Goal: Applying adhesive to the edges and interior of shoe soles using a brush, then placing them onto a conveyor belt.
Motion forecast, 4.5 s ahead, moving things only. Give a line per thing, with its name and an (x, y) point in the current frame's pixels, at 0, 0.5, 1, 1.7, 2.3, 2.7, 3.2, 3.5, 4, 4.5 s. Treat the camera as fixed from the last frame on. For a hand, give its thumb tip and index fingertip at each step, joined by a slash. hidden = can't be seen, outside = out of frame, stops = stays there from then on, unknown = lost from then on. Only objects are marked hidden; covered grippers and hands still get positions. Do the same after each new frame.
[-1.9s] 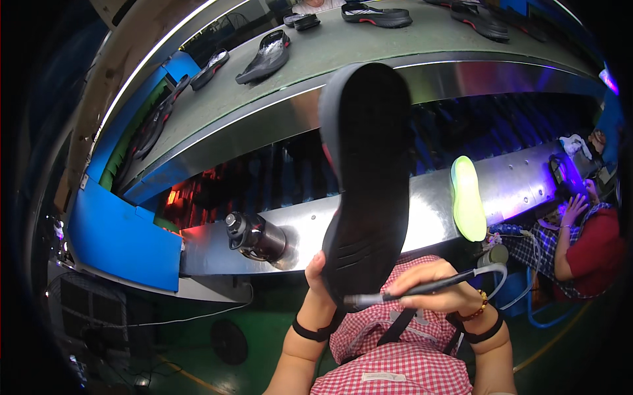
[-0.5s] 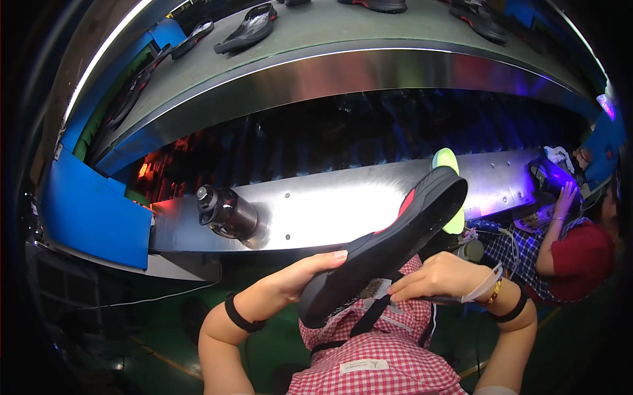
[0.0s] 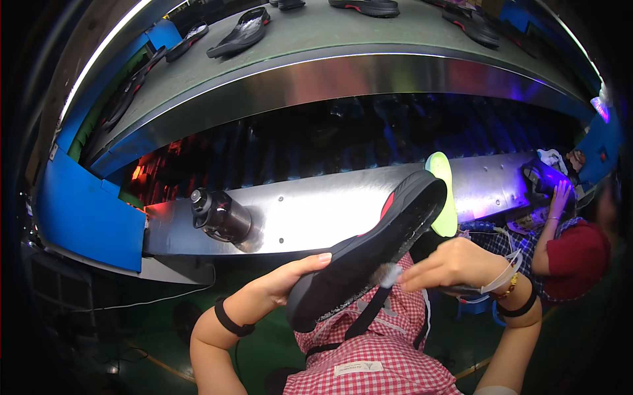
black shoe sole with red accent: (368, 252) (360, 252) (371, 248) (365, 254) (363, 236) (369, 236) (372, 233) (364, 229) (351, 224) (340, 223)
glue brush with feed tube: (427, 282) (436, 274) (407, 296) (437, 266) (423, 265) (428, 204) (413, 203) (373, 252) (391, 279) (453, 236)
left hand: (331, 256)/(351, 263) (319, 260)/(340, 263) (333, 257)/(353, 260) (320, 270)/(341, 271) (319, 254)/(341, 257) (331, 250)/(355, 249) (337, 251)/(360, 252) (337, 248)/(357, 250) (315, 242)/(343, 241) (292, 251)/(334, 239)
right hand: (431, 286)/(412, 287) (430, 277)/(413, 276) (396, 302)/(377, 300) (436, 274)/(419, 273) (423, 275)/(409, 263) (420, 208)/(417, 200) (401, 203)/(405, 190) (367, 255)/(372, 238) (394, 276)/(380, 270) (475, 240)/(460, 231)

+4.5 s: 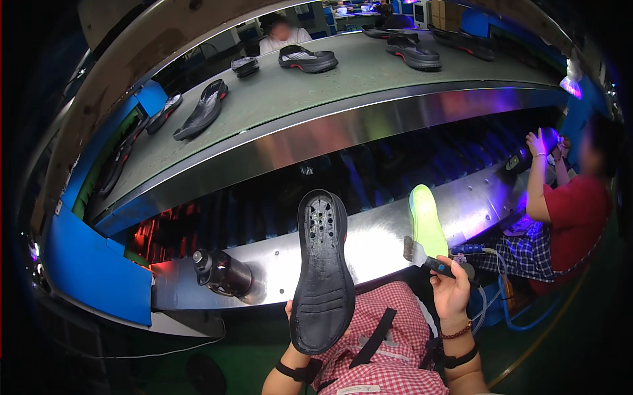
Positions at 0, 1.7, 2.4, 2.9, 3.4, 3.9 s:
black shoe sole with red accent: (322, 272) (251, 92) stops
glue brush with feed tube: (433, 264) (457, 255) (446, 249) (448, 254) stops
left hand: (286, 299)/(322, 284) (294, 103)/(263, 83) (344, 89)/(318, 71) (354, 82)/(321, 57) (354, 87)/(325, 62) (337, 100)/(314, 62)
right hand: (456, 262)/(440, 258) (470, 257)/(460, 251) (461, 255)/(454, 249) stops

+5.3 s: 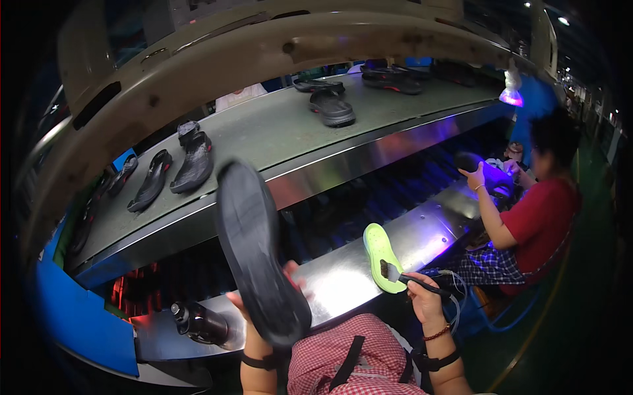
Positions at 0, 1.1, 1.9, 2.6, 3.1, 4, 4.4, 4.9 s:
black shoe sole with red accent: (259, 255) (317, 319) (315, 320) (306, 313) (271, 309) (260, 310) (262, 304) (294, 270)
glue brush with feed tube: (412, 281) (331, 286) (339, 304) (342, 319) (356, 341) (379, 341) (373, 325) (367, 337)
left hand: (233, 299)/(280, 265) (279, 320)/(320, 304) (273, 321)/(310, 302) (265, 322)/(300, 297) (240, 329)/(287, 293) (226, 332)/(264, 292) (228, 328)/(264, 286) (285, 334)/(309, 298)
right hand: (410, 284)/(409, 274) (322, 289)/(317, 281) (331, 318)/(324, 307) (336, 335)/(327, 327) (350, 348)/(339, 342) (373, 347)/(363, 340) (374, 338)/(364, 330) (368, 344)/(358, 338)

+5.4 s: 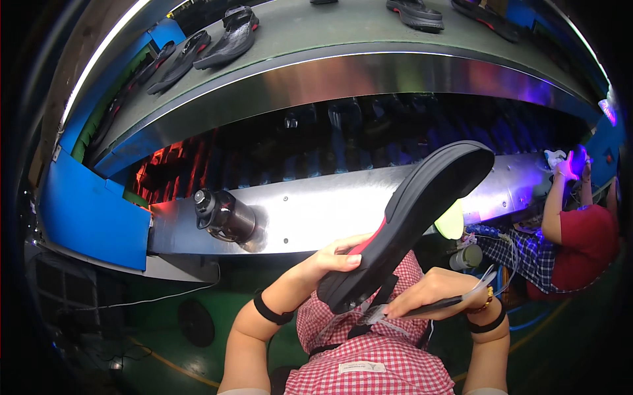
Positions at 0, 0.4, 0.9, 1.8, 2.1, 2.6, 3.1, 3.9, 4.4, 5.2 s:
black shoe sole with red accent: (405, 225) (393, 246) (387, 255) (373, 254) (367, 251) (360, 251) (369, 252) (350, 242) (327, 234) (318, 227)
glue brush with feed tube: (417, 309) (427, 299) (433, 302) (432, 294) (427, 293) (402, 260) (403, 253) (393, 278) (415, 300) (428, 286)
left hand: (362, 263)/(389, 237) (369, 260)/(388, 249) (354, 262)/(376, 251) (307, 256)/(339, 251) (297, 256)/(329, 247) (323, 221)/(370, 221) (333, 224)/(378, 223) (295, 233)/(353, 206) (262, 247)/(327, 187) (247, 259)/(313, 178)
right hand: (408, 317)/(395, 311) (418, 309)/(399, 307) (426, 304)/(410, 301) (425, 299)/(413, 292) (419, 298)/(412, 291) (393, 265)/(389, 255) (391, 257)/(388, 246) (384, 284)/(381, 275) (403, 305)/(398, 295) (422, 295)/(416, 285)

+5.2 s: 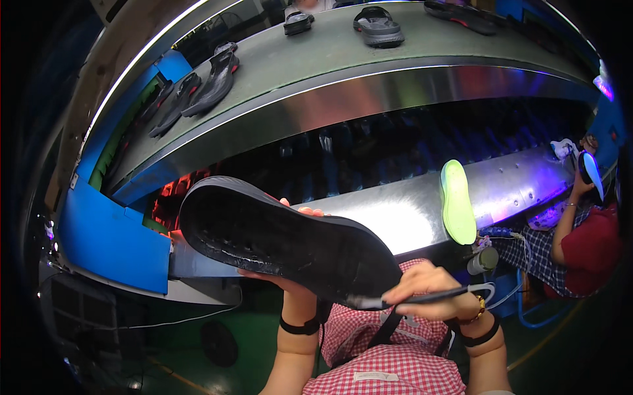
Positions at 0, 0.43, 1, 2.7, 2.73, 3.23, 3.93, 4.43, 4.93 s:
black shoe sole with red accent: (292, 245) (294, 232) (335, 193) (408, 267) (405, 268) (398, 274) (407, 278) (403, 285) (404, 283)
glue brush with feed tube: (410, 299) (414, 283) (402, 290) (433, 311) (438, 311) (443, 294) (434, 318) (461, 311) (471, 290)
left hand: (232, 274)/(283, 201) (239, 259)/(291, 193) (306, 258)/(360, 221) (377, 272)/(396, 275) (377, 275)/(396, 277) (364, 283)/(384, 281) (374, 285)/(393, 283) (377, 293)/(391, 290) (373, 296)/(387, 286)
right hand: (405, 309)/(397, 298) (411, 292)/(404, 280) (396, 297)/(391, 283) (439, 310)/(417, 314) (442, 311)/(420, 315) (446, 302)/(429, 303) (434, 323)/(416, 325) (453, 315)/(437, 314) (468, 292)/(456, 293)

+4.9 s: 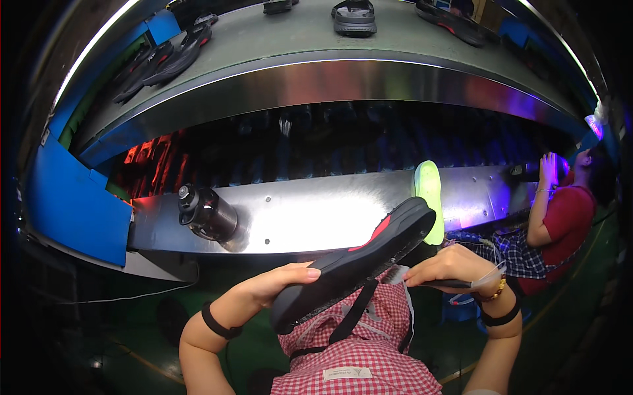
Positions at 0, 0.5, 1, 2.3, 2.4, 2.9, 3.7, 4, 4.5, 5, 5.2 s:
black shoe sole with red accent: (354, 266) (361, 243) (371, 220) (355, 220) (355, 220) (359, 226) (364, 218) (359, 229) (337, 33) (295, 19) (295, 19)
glue brush with feed tube: (430, 281) (410, 275) (422, 219) (381, 276) (385, 269) (395, 256) (378, 287) (407, 247) (463, 227) stops
left hand: (318, 275)/(336, 269) (324, 253)/(345, 258) (328, 240)/(351, 242) (320, 233)/(345, 235) (320, 234)/(345, 235) (324, 237)/(350, 237) (328, 233)/(356, 232) (329, 241)/(353, 244) (287, 45)/(344, 36) (365, 58)/(339, 39) (368, 58)/(343, 22)
right hand: (426, 284)/(413, 284) (410, 290)/(393, 273) (417, 222)/(411, 215) (384, 274)/(370, 271) (393, 266)/(375, 266) (418, 243)/(394, 249) (380, 286)/(374, 281) (419, 247)/(408, 241) (486, 230)/(471, 224) (480, 226)/(467, 221) (477, 228)/(466, 222)

